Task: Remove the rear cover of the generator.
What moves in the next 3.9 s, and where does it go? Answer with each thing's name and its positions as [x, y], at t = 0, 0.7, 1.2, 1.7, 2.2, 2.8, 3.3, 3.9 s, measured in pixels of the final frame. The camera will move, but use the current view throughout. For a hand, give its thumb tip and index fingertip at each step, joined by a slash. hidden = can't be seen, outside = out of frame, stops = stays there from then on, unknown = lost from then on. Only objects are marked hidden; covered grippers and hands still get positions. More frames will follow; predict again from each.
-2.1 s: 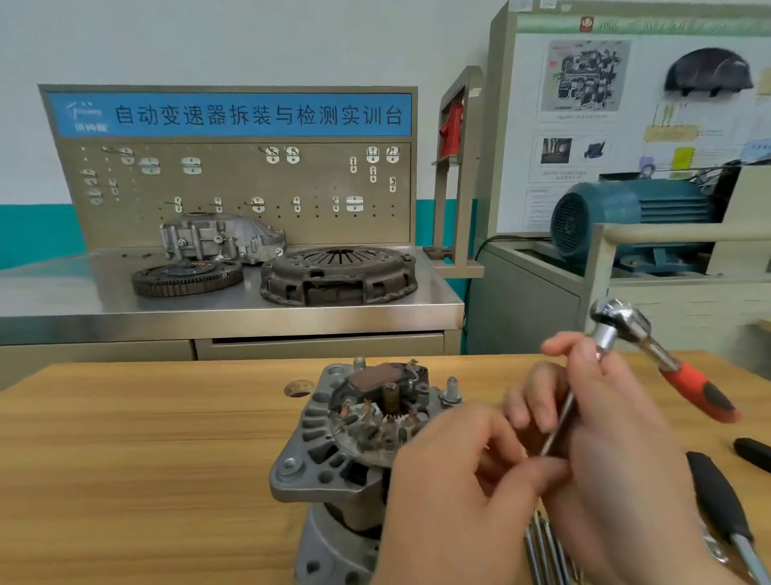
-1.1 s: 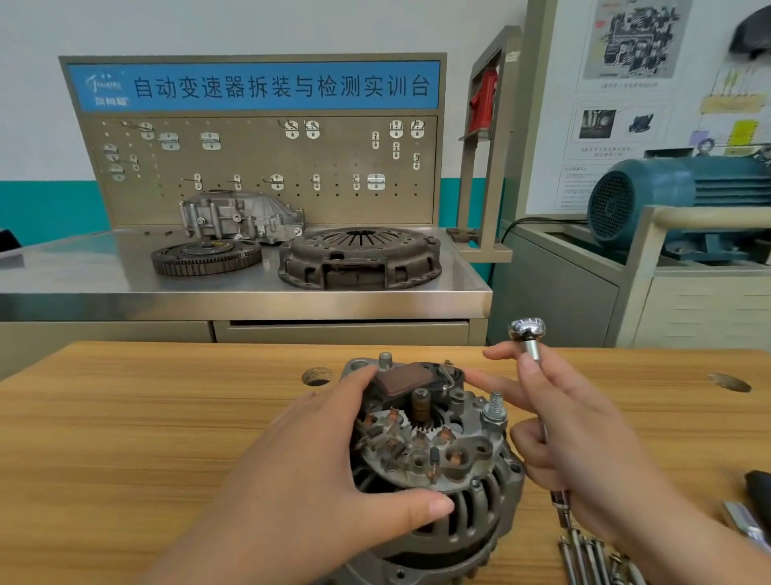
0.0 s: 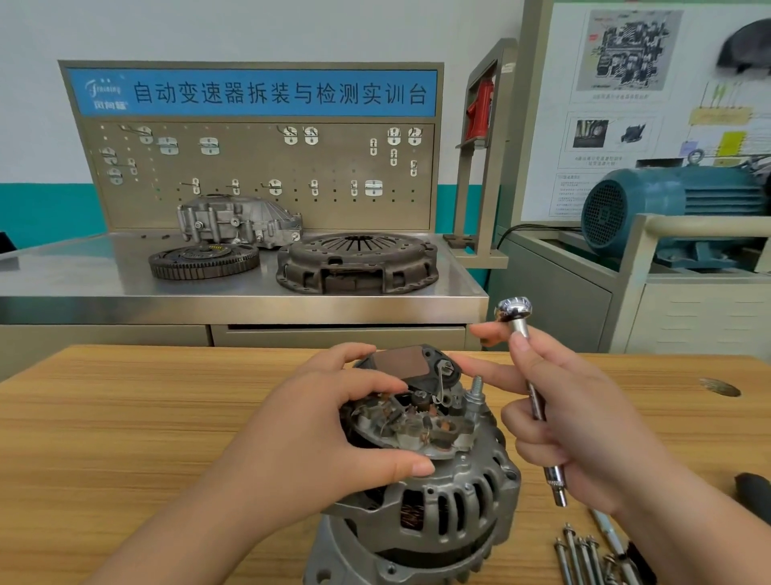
black and brown curved regulator: [405, 365] [452, 351] [224, 293] [195, 482] [197, 508] [188, 518] stops
gray curved rectifier plate: [412, 429] [448, 417] [254, 341] [216, 519] [234, 563] outside stops
small red-handled ratchet: [510, 317] [580, 294] [583, 382] [526, 461] [547, 474] [736, 514] outside outside
thin chrome extension bar: [536, 398] [596, 371] [601, 441] [547, 496] [563, 505] [663, 515] outside [733, 496]
small chrome socket: [557, 486] [608, 471] [629, 535] [571, 584] outside outside hidden hidden
left hand: [441, 500]/[428, 407] [472, 446]/[432, 397] [272, 343]/[243, 336] [225, 516]/[205, 513] outside/[225, 542] outside outside [683, 575]/outside
right hand: [509, 333]/[467, 327] [582, 300]/[527, 289] [574, 361]/[532, 364] [526, 425]/[494, 447] [545, 440]/[523, 453] [669, 421]/[656, 455] outside [737, 421]/[702, 413]

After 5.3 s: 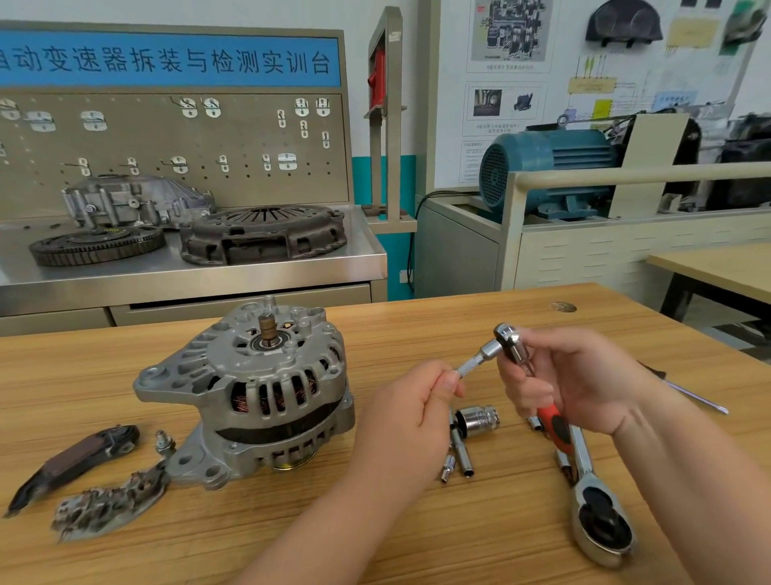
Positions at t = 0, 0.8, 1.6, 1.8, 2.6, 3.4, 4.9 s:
silver generator with pulley: [259, 392] [259, 392] [259, 392] [259, 392] [270, 407] [272, 431] [264, 388]
small red-handled ratchet: [536, 392] [519, 411] [515, 440] stops
thin chrome extension bar: [472, 363] [430, 387] hidden hidden [424, 401] stops
left hand: [451, 371]/[470, 403] [422, 390]/[439, 395] [468, 400]/[486, 374] [325, 401]/[302, 333] [225, 492]/[234, 370] [237, 512]/[228, 343] [239, 437]/[223, 350]
right hand: [504, 339]/[517, 379] [504, 393]/[476, 361] [457, 364]/[451, 352] [343, 390]/[357, 381] [298, 412]/[326, 400] [280, 487]/[346, 352] [276, 358]/[284, 318]

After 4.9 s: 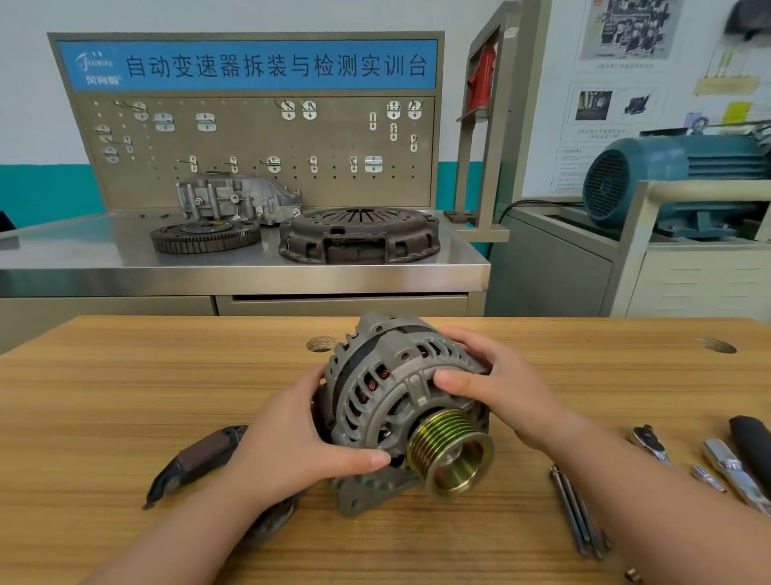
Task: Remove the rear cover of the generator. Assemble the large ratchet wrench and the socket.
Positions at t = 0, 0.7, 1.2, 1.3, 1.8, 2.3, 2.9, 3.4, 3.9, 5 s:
silver generator with pulley: [404, 410] [408, 391] [411, 417] [410, 419] [384, 417] stops
large black-handled ratchet: [754, 446] [754, 446] [754, 446] [754, 446] [754, 446] outside outside outside outside outside
thick chrome extension adapter: [735, 473] [735, 473] [735, 473] [735, 473] [735, 473] [735, 473] [735, 473] outside [754, 333] [689, 348]
left hand: [392, 469]/[364, 362] [376, 372]/[359, 389] [377, 392]/[352, 441] [390, 393]/[326, 443] [656, 493]/[659, 437] [745, 522]/[744, 484] [726, 472]/[761, 438] outside [762, 344]/outside [681, 332]/[688, 332]
right hand: [433, 381]/[424, 331] [402, 321]/[414, 348] [407, 338]/[421, 368] [409, 331]/[421, 369] [712, 397]/[691, 411] outside outside outside outside outside

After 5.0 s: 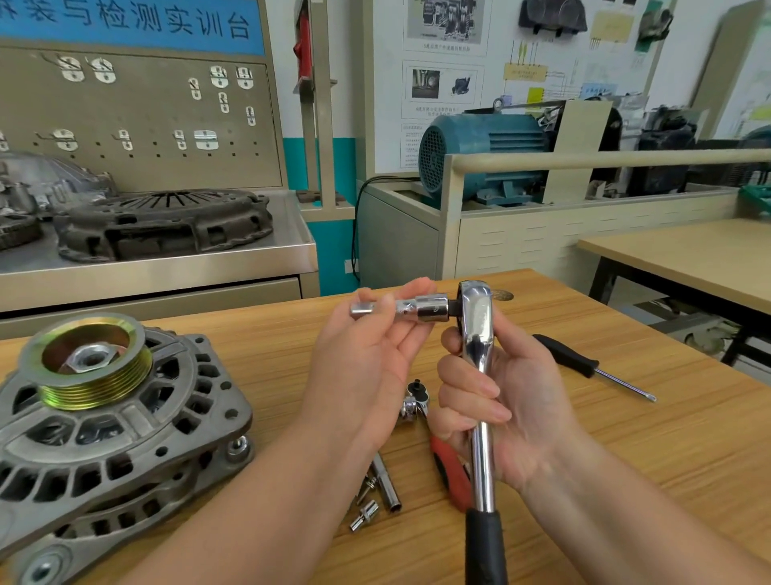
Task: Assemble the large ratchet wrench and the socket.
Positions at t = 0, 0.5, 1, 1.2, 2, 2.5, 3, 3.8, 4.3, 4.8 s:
silver generator with pulley: [108, 440] [108, 440] [108, 440] [108, 440] [108, 440] [108, 440] [108, 440] [108, 440] [108, 440] [138, 443]
large black-handled ratchet: [482, 446] [486, 449] [521, 434] [523, 437] [492, 467] [484, 473] [504, 462] [493, 502] [418, 493] [71, 554]
thick chrome extension adapter: [400, 309] [412, 308] [473, 283] [473, 289] [409, 331] [417, 337] [444, 316] [417, 346] [381, 324] [233, 323]
large chrome socket: [408, 408] [408, 408] [402, 408] [399, 365] [368, 333] [377, 325] [389, 314] [359, 358] [300, 337] [106, 344]
left hand: [390, 295]/[388, 295] [409, 292]/[417, 296] [411, 427]/[408, 388] [416, 376]/[419, 352] [372, 325]/[368, 328] [372, 322]/[369, 309] [425, 361]/[387, 253] [430, 523]/[380, 421] outside/[18, 326] [58, 339]/[108, 332]
right hand: [485, 295]/[460, 343] [487, 289]/[430, 301] [529, 272]/[497, 305] [514, 283]/[488, 299] [442, 325]/[443, 341] [437, 334]/[444, 344] [474, 301]/[476, 337] [446, 329]/[417, 324] [450, 321]/[427, 325] [258, 321]/[308, 335]

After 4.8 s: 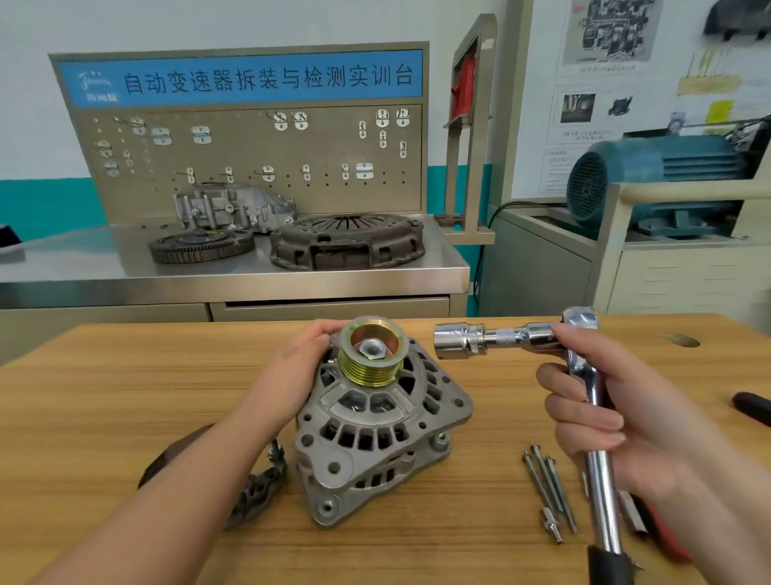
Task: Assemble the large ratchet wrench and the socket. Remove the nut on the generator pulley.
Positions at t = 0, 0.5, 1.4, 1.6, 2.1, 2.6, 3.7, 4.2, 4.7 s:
silver generator with pulley: [373, 416] [399, 447] [411, 444] stops
large black-handled ratchet: [599, 464] [616, 411] [462, 238] [448, 236] [464, 253] [457, 247] [413, 216] [280, 216] [415, 216]
thick chrome extension adapter: [520, 337] [483, 296] [439, 293] [429, 294] [442, 307] [441, 295] [435, 301] [436, 300] [431, 311]
large chrome socket: [459, 340] [429, 326] [418, 339] [411, 338] [417, 350] hidden hidden hidden hidden
left hand: [332, 328]/[362, 327] [353, 380]/[354, 337] [385, 257]/[438, 289] [380, 256]/[436, 288] [425, 307]/[458, 297] [470, 308]/[447, 348] [448, 315]/[441, 365] [484, 311]/[452, 370] [463, 325]/[439, 361]
right hand: [588, 340]/[566, 354] [530, 293]/[545, 315] [415, 239]/[454, 266] [406, 242]/[439, 265] [422, 246]/[457, 282] [407, 235]/[454, 265] [412, 230]/[413, 260] [405, 273]/[396, 268] [409, 229]/[408, 261]

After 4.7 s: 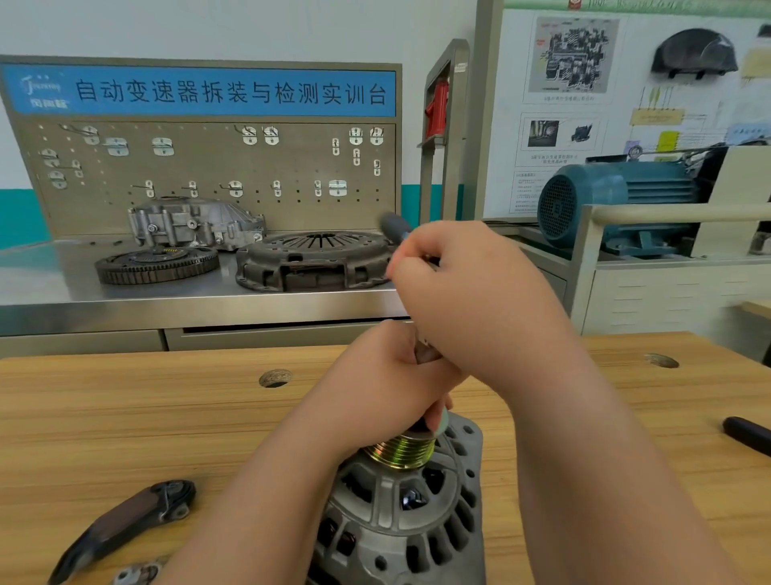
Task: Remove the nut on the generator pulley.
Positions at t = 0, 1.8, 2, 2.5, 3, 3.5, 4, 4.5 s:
large black-handled ratchet: [406, 239] [394, 235] [284, 223] [411, 229] [238, 232] [397, 242] [276, 229] [308, 227]
left hand: [462, 367]/[437, 411] [469, 355]/[484, 393] [472, 359]/[471, 374] [454, 363]/[491, 401] [472, 355]/[476, 374] [465, 366]/[457, 405] [469, 353]/[472, 379] [474, 359]/[465, 378]
right hand: [398, 254]/[399, 292] [374, 250]/[395, 289] [366, 290]/[357, 300] [398, 262]/[404, 281] [386, 302]/[353, 298] [403, 256]/[367, 256] [388, 279]/[354, 278] [377, 273]/[343, 266]

